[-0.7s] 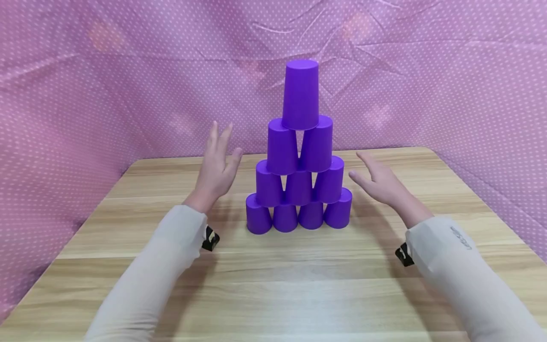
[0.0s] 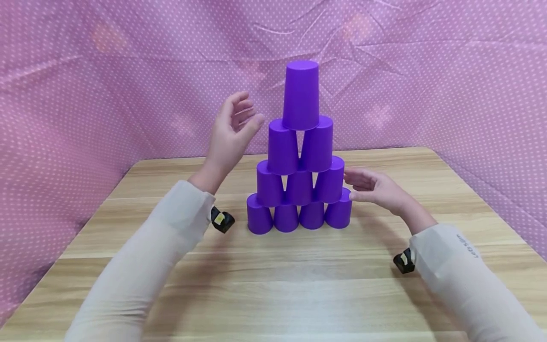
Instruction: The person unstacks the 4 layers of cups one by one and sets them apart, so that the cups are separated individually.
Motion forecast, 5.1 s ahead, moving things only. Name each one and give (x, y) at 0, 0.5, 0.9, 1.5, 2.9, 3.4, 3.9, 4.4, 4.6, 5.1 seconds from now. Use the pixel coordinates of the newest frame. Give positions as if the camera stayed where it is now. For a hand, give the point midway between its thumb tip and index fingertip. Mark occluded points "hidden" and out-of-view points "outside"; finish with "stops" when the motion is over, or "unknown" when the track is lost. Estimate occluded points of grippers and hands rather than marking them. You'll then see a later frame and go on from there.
purple plastic cup: (301, 95) (301, 95) (301, 95) (301, 94) (284, 80) (255, 85) (216, 99) (202, 130) (197, 141) (191, 163)
left hand: (253, 106) (276, 90) (289, 88) (297, 94) (282, 80) (252, 84) (213, 97) (197, 128) (193, 139) (186, 161)
right hand: (342, 184) (337, 191) (336, 195) stops

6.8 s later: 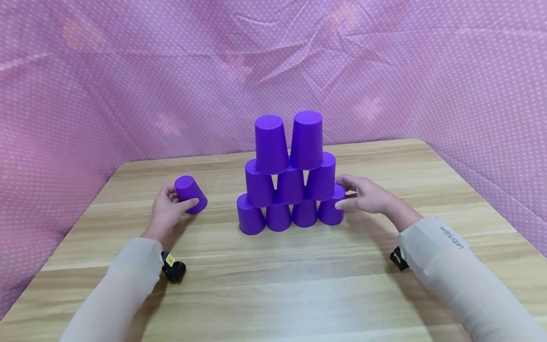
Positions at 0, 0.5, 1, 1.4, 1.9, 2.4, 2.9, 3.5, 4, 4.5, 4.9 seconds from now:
left hand: (185, 194) (182, 189) (178, 175) (185, 162) (205, 159) (227, 157) (249, 153) (262, 148) (266, 146) (268, 148) (269, 149)

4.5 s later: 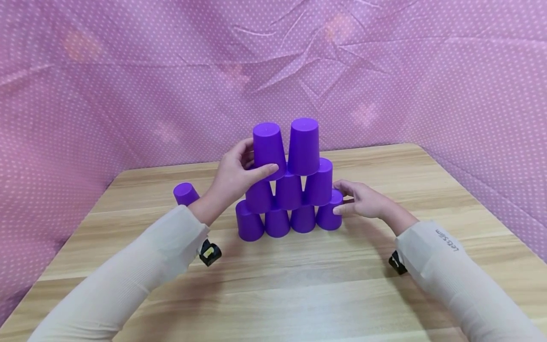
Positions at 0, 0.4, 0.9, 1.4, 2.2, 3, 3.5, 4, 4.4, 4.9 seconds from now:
purple plastic cup: (269, 151) (270, 152) (268, 152) (263, 147) (245, 143) (225, 145) (212, 151) (206, 163) (204, 174) (208, 188)
left hand: (266, 154) (268, 155) (266, 155) (261, 149) (244, 145) (224, 147) (213, 153) (205, 165) (203, 175) (205, 188)

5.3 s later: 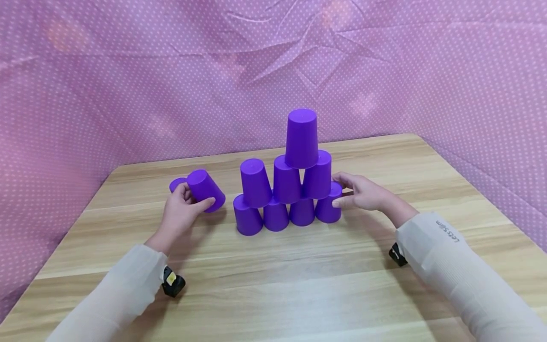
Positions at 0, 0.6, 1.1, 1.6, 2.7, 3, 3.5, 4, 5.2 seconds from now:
purple plastic cup: (180, 188) (177, 189) (168, 189) (163, 189) stops
purple plastic cup: (205, 191) (201, 197) (192, 197) (187, 199) (186, 201) (183, 196) stops
left hand: (203, 190) (197, 197) (187, 198) (182, 200) (178, 194) (175, 187) (172, 176) (181, 167) (225, 156)

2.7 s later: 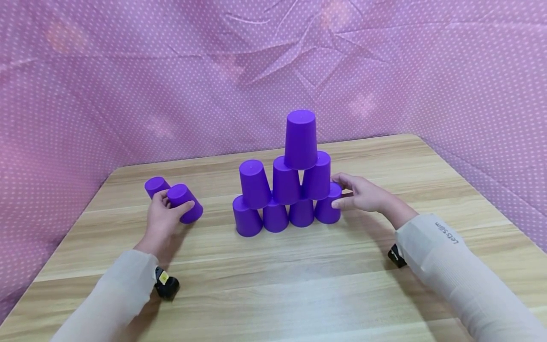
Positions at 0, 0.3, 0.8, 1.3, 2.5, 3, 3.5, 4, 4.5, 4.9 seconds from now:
left hand: (177, 196) (175, 188) (171, 178) (180, 168) (224, 158) (240, 152) (266, 147) (282, 135) (290, 131) (296, 132)

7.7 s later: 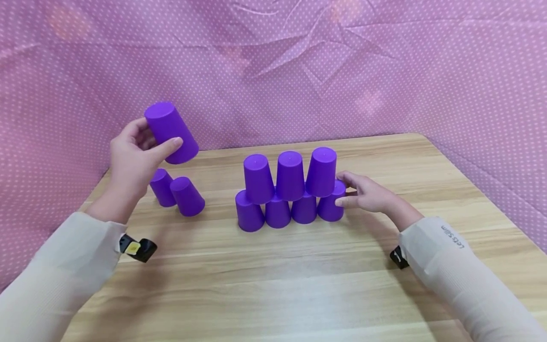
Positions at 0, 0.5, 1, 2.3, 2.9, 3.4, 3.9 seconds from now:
purple plastic cup: (172, 132) (148, 148) (140, 168) (157, 199) (160, 203) stops
left hand: (169, 129) (145, 145) (133, 164) (150, 196) (154, 200) stops

